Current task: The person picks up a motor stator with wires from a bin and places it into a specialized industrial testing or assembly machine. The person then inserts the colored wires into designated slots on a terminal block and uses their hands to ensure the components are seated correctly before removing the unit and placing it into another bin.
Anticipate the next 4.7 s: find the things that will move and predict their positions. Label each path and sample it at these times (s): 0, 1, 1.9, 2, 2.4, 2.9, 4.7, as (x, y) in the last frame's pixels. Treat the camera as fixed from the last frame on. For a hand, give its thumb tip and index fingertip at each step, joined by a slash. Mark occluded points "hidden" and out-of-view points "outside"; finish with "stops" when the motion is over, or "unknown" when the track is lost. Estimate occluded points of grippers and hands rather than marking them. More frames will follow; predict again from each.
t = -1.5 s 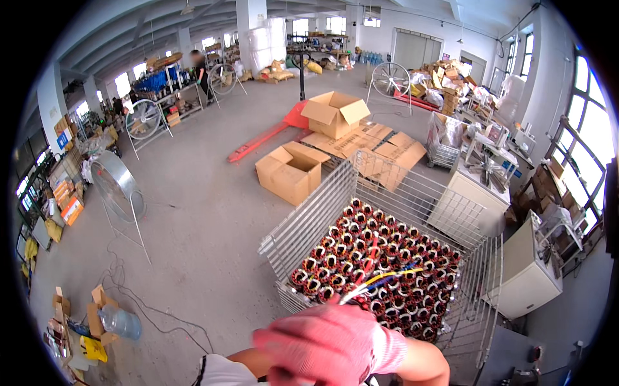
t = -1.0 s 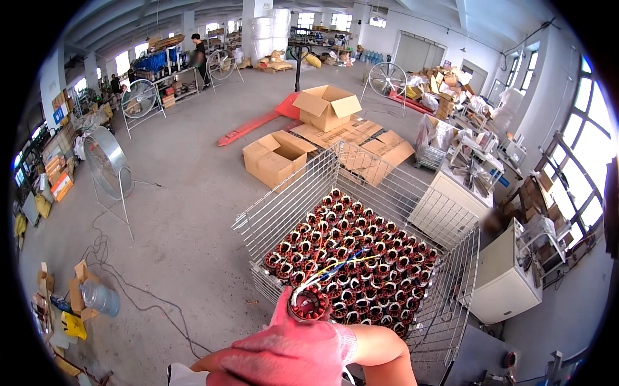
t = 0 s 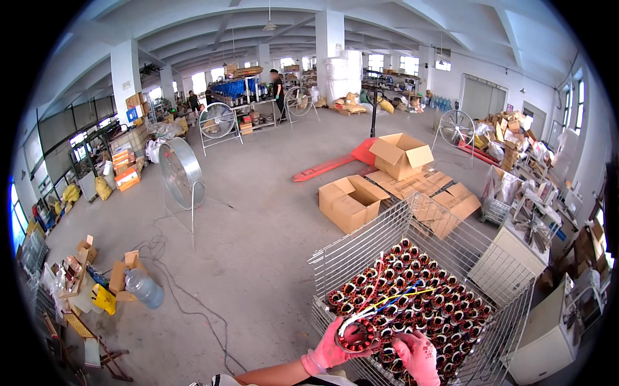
red motor stator with colored wires: (356, 335) (376, 350) (362, 337) (364, 333) (364, 336) (417, 315) hidden
left hand: (339, 317)/(370, 323) (366, 328)/(395, 345) (357, 321)/(376, 335) (357, 319)/(376, 332) (360, 321)/(377, 333) (335, 249)/(334, 231) (385, 343)/(399, 332)
right hand: (393, 342)/(399, 340) (427, 326)/(417, 314) (365, 334)/(368, 333) (368, 330)/(366, 332) (359, 350)/(362, 348) (409, 319)/(413, 318) outside

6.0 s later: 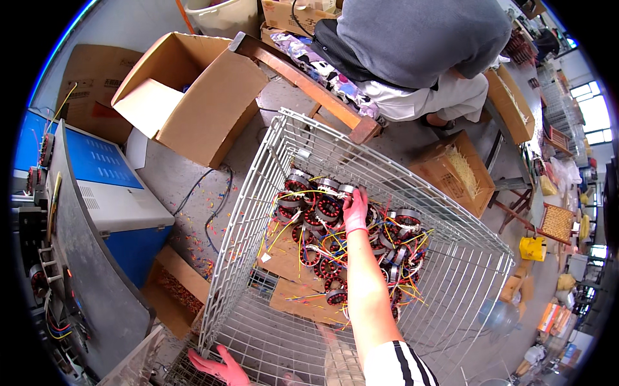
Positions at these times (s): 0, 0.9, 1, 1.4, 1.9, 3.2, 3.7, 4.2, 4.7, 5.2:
red motor stator with colored wires: (350, 196) outside outside outside outside outside outside outside hidden hidden
left hand: (217, 346)/(187, 349) outside outside outside outside outside unknown

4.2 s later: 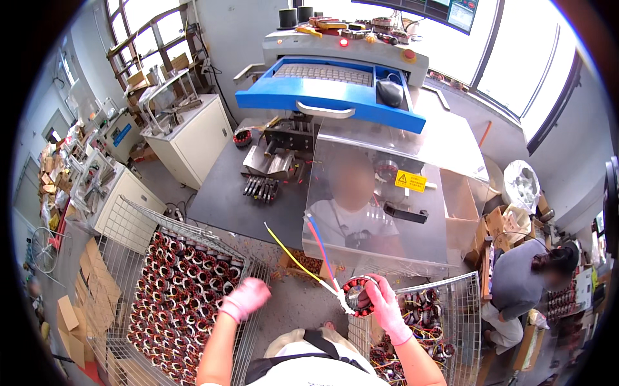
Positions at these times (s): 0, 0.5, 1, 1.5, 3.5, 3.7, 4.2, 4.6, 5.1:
red motor stator with colored wires: (360, 295) (312, 267) (249, 211) (262, 155) (271, 149) stops
left hand: (261, 286)/(261, 286) (284, 241)/(283, 250) (227, 197)/(229, 202) (229, 191)/(231, 187) (230, 172)/(241, 173) (257, 213)/(257, 197) (257, 219)/(260, 203) (212, 151)/(223, 149) (254, 214)/(255, 197)
right hand: (373, 284)/(370, 277) (321, 262)/(327, 250) (264, 211)/(268, 208) (271, 164)/(277, 151) (248, 161)/(249, 169) (264, 176)/(267, 177) (262, 180)/(267, 179) (251, 169)/(253, 175) (260, 177)/(263, 178)

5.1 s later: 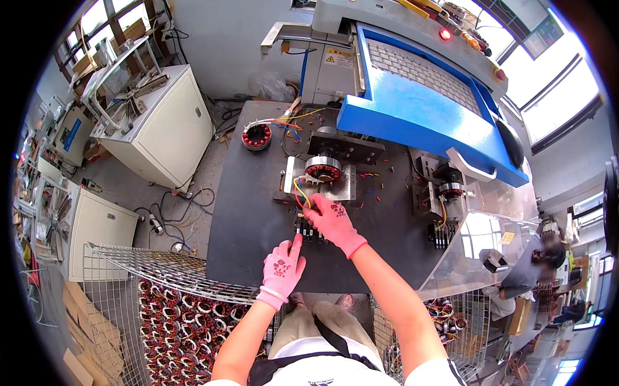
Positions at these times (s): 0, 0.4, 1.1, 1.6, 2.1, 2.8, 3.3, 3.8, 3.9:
red motor stator with colored wires: (450, 190) (450, 190) (450, 190) (450, 190) (450, 190) (442, 188) (438, 302) (374, 377) outside
clear sliding safety cover with yellow label: (484, 244) (484, 244) (469, 231) (384, 240) (316, 230) stops
left hand: (301, 259)/(298, 236) (295, 259)/(296, 240) (281, 254)/(273, 245) (359, 321)/(350, 312) (414, 303)/(415, 285) (433, 264)/(434, 245) (429, 292)/(441, 280) (349, 377)/(373, 358) outside/(346, 376)
right hand: (305, 211)/(307, 210) (299, 213)/(302, 210) (513, 263)/(509, 259) (433, 291)/(429, 286) (385, 302)/(378, 295) (449, 195)/(453, 180) (452, 276)/(446, 266) (381, 354)/(369, 350) outside/(340, 384)

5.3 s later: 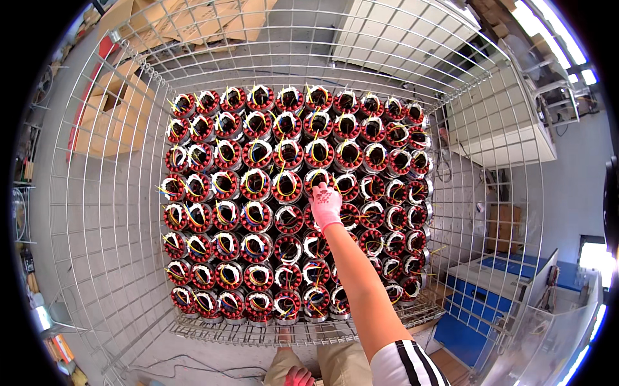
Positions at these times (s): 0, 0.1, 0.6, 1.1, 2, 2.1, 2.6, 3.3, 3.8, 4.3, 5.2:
left hand: (290, 369)/(302, 360) (292, 367)/(304, 359) (294, 366)/(307, 359) outside/(353, 383) outside outside outside outside (512, 308)/(509, 301) outside outside
right hand: (310, 200)/(316, 194) (310, 201)/(316, 195) (310, 208)/(317, 193) outside outside outside outside outside outside outside outside

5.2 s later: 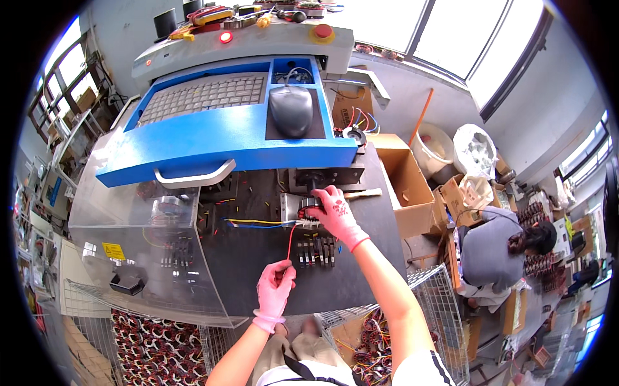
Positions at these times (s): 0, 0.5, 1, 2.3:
red motor stator with colored wires: (311, 210) (312, 196) stops
left hand: (291, 272)/(289, 263) (294, 256)/(290, 247) (316, 286)/(313, 265) (288, 245)/(292, 259)
right hand: (311, 212)/(316, 191) (309, 219)/(314, 213) (311, 237)/(313, 234) (287, 234)/(289, 238)

